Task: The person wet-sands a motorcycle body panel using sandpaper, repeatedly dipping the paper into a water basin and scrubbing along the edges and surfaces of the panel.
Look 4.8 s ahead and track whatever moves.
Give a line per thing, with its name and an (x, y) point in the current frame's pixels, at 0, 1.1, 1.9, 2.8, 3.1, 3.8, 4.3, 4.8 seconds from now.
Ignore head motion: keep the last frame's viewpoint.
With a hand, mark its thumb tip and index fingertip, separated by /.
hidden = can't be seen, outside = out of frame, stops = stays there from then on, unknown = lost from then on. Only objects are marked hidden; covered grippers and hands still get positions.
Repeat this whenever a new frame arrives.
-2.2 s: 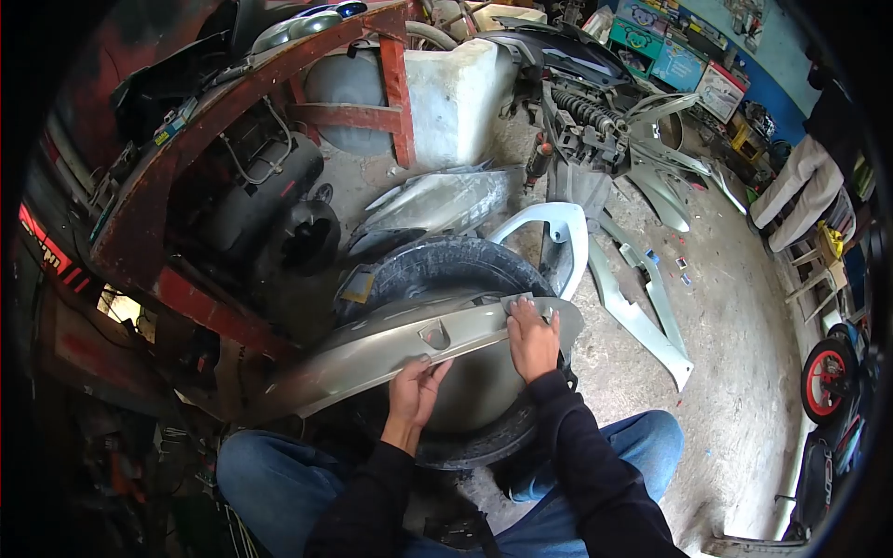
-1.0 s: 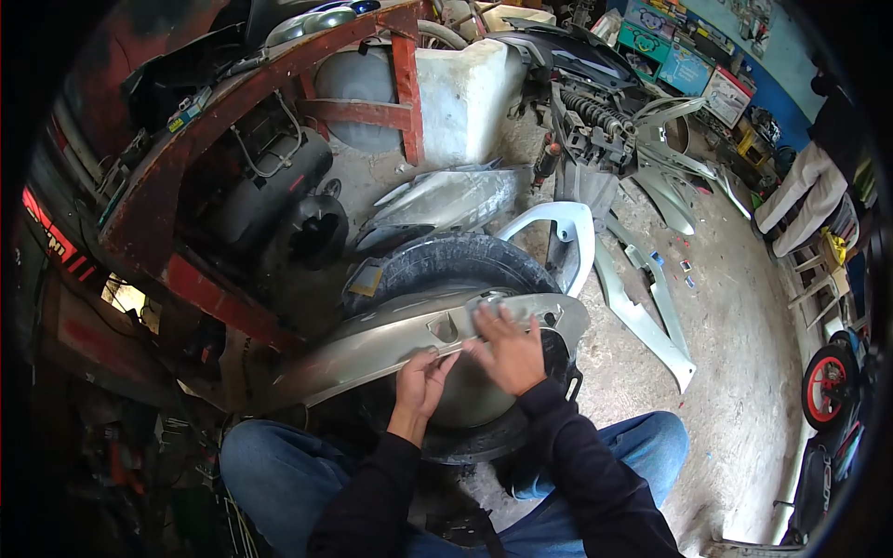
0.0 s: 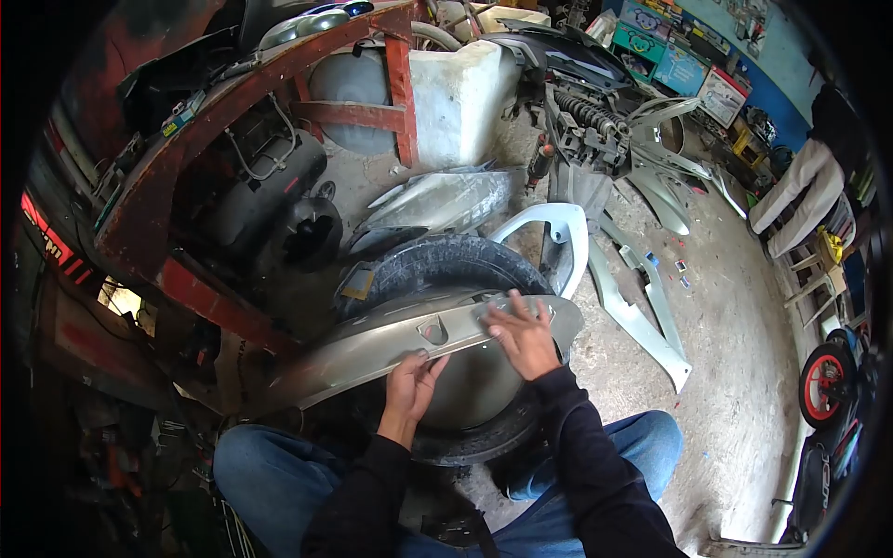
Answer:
small gray sandpaper piece: (495, 311) (450, 318) (460, 332) (501, 300) hidden hidden hidden (505, 298)
right hand: (484, 333)/(482, 319) (439, 348)/(457, 305) (436, 374)/(450, 340) (496, 312)/(493, 299) (478, 311)/(479, 302) (461, 318)/(460, 311) (458, 317)/(454, 311) (504, 312)/(504, 296)

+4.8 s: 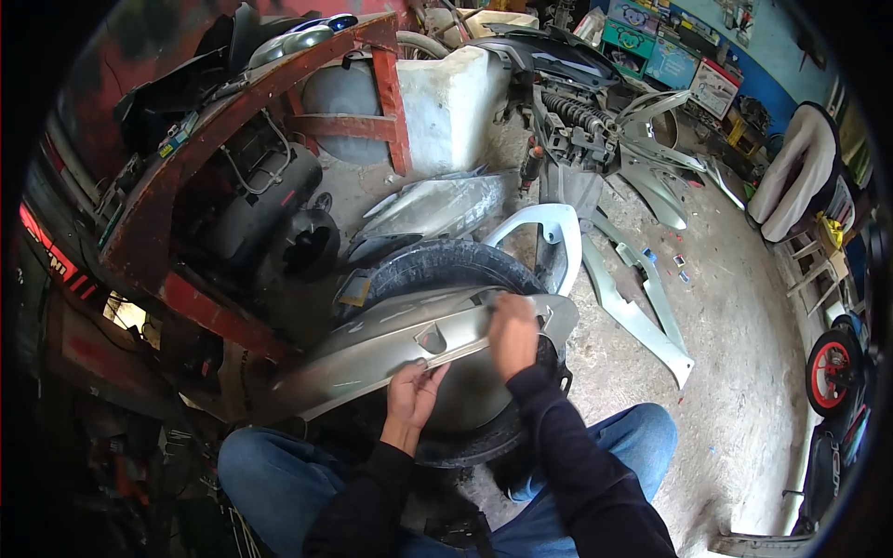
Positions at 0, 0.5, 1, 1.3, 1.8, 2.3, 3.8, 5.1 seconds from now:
silver motorcycle body panel: (400, 343) (398, 338) (395, 345) (397, 344) (396, 342) (380, 334) (377, 310) (376, 312)
small gray sandpaper piece: (495, 300) (438, 329) (511, 304) (500, 330) (517, 322) (512, 316) (491, 279) (493, 278)
left hand: (420, 359)/(424, 339) (414, 359)/(421, 340) (409, 365)/(411, 342) (411, 363)/(412, 340) (402, 362)/(402, 341) (396, 355)/(396, 342) (433, 292)/(449, 286) (441, 292)/(452, 285)
right hand: (495, 313)/(495, 297) (457, 343)/(449, 323) (505, 323)/(500, 308) (504, 341)/(499, 330) (530, 336)/(528, 325) (525, 328)/(517, 316) (504, 278)/(499, 278) (497, 284)/(496, 276)

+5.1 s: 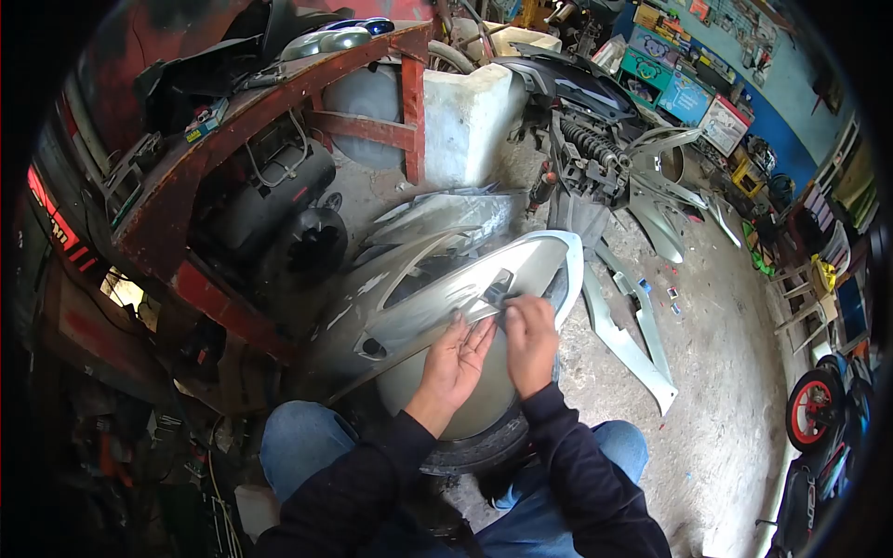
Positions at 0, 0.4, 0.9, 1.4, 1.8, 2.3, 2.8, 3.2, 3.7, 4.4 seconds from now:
silver motorcycle body panel: (393, 324) (394, 319) (396, 321) (389, 323) (389, 329) (383, 326) (382, 329) (373, 331) (372, 337) (375, 340)
small gray sandpaper piece: (508, 304) (500, 300) (481, 300) (464, 301) (451, 301) (465, 294) (464, 290) (496, 283) (498, 296) (517, 283)
left hand: (457, 312)/(468, 305) (448, 306)/(475, 298) (441, 318)/(467, 301) (444, 323)/(464, 301) (436, 336)/(451, 324) (434, 330)/(455, 312) (429, 334)/(452, 314) (424, 334)/(448, 314) (423, 341)/(444, 329) (428, 347)/(444, 337)
right hand: (511, 310)/(511, 302) (506, 310)/(505, 303) (486, 319)/(482, 300) (485, 296)/(478, 276) (473, 314)/(462, 292) (475, 320)/(464, 299) (468, 317)/(460, 298) (495, 303)/(491, 286) (500, 315)/(491, 299) (507, 312)/(503, 296)

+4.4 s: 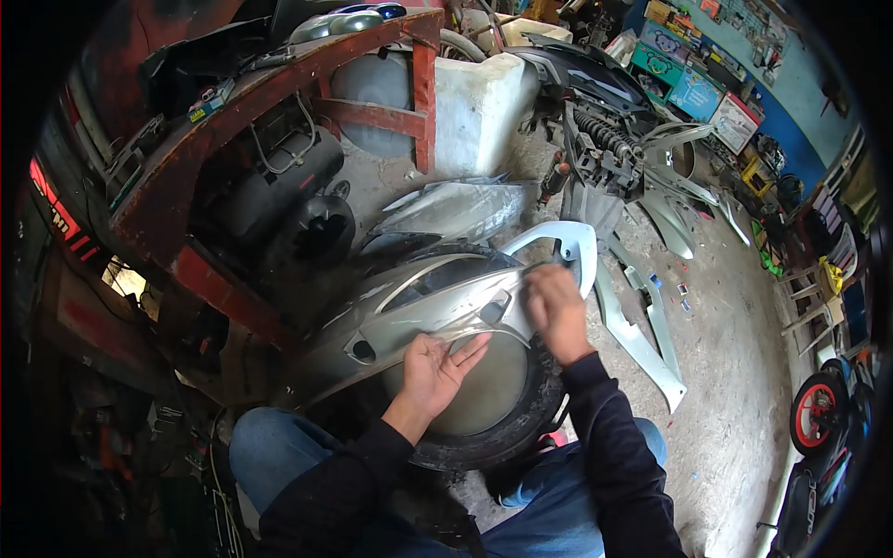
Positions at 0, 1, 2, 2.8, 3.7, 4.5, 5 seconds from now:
silver motorcycle body panel: (385, 329) (393, 337) (402, 358) (401, 358) (402, 358) (396, 360) (406, 359)
small gray sandpaper piece: (534, 272) (512, 283) hidden (434, 361) hidden (416, 362) (496, 330)
left hand: (440, 337)/(458, 328) (457, 344)/(459, 349) (474, 367)/(489, 360) (488, 384)/(497, 365) (471, 371)/(488, 365) (460, 374)/(484, 364) (478, 370)/(487, 366)
right hand: (524, 302)/(520, 285) (516, 292)/(512, 281) (478, 350)/(475, 335) (434, 383)/(435, 364) (478, 348)/(482, 331) (472, 372)/(485, 364) (496, 345)/(496, 330)

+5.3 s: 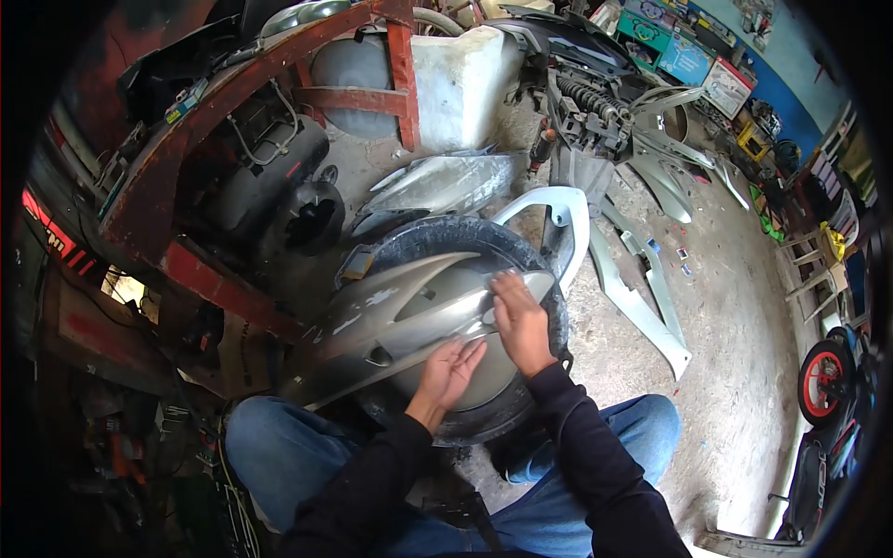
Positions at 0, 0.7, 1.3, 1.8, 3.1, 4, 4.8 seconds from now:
silver motorcycle body panel: (393, 331) (392, 319) (389, 312) (391, 311) (391, 312) (390, 318) (373, 301)
small gray sandpaper piece: (501, 279) (542, 241) (539, 234) (554, 238) (554, 246) hidden (504, 261)
left hand: (457, 338)/(466, 332) (429, 330)/(439, 331) (456, 308)/(469, 290) (459, 312)/(473, 292) (464, 310)/(478, 291) (473, 318)/(480, 298) (448, 296)/(465, 279)
right hand: (502, 297)/(497, 279) (550, 248)/(546, 235) (546, 254)/(542, 233) (565, 248)/(566, 227) (557, 254)/(554, 237) (487, 284)/(480, 265) (507, 298)/(495, 273)

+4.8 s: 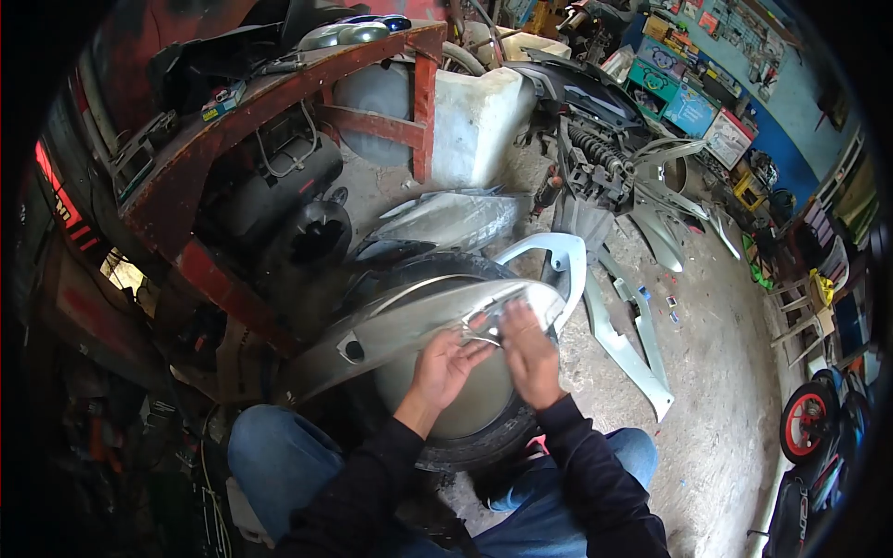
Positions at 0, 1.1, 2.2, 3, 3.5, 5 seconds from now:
small gray sandpaper piece: (512, 303) (554, 300) (536, 308) (533, 319) (515, 329) (504, 360)
left hand: (457, 330)/(474, 316) (438, 316)/(452, 310) (440, 314)/(453, 308) (441, 318)/(455, 308) (436, 314)/(451, 307) (464, 294)/(466, 289)
right hand: (512, 336)/(503, 313) (544, 327)/(542, 307) (531, 336)/(527, 315) (533, 339)/(532, 319) (519, 348)/(511, 337) (505, 349)/(498, 344)

